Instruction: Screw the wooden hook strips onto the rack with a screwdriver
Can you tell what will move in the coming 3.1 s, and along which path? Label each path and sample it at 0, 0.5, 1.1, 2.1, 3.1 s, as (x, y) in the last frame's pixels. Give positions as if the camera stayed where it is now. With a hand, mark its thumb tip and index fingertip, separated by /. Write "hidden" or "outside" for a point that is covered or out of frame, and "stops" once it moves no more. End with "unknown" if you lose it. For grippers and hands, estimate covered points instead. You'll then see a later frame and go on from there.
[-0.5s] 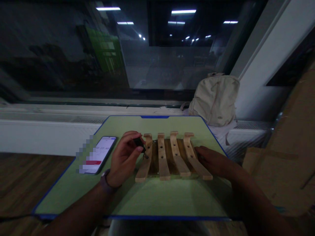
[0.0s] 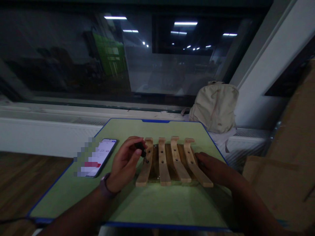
left hand: (142, 150)/(143, 139) (141, 147)/(142, 135) (141, 149)/(141, 135) (140, 146)/(138, 132) (141, 144)/(139, 132)

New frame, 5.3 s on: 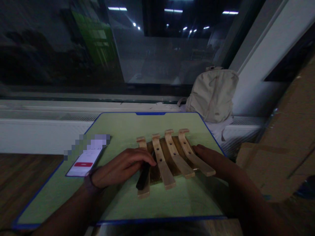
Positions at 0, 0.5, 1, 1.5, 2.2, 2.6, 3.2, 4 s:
black-handled screwdriver: (144, 174) (134, 153) (134, 148) (135, 149) (133, 149) (135, 150) (138, 149) (138, 148)
left hand: (144, 161)/(157, 167) (143, 157)/(146, 152) (141, 152)/(143, 151) (143, 154)/(144, 151) (143, 154)/(141, 155) (143, 155)/(140, 155) (144, 158)/(140, 135) (140, 150)/(138, 136)

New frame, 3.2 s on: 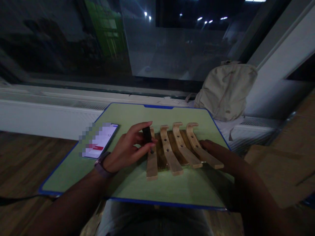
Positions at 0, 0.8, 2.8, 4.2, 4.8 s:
black-handled screwdriver: (148, 137) (148, 136) (141, 133) (140, 134) (141, 131)
wooden rack with hook strips: (176, 149) (174, 148) (167, 147) stops
left hand: (153, 146)/(150, 124) (149, 138)/(149, 124) (144, 133)/(142, 122) (145, 135)/(141, 124) (142, 132)/(139, 115)

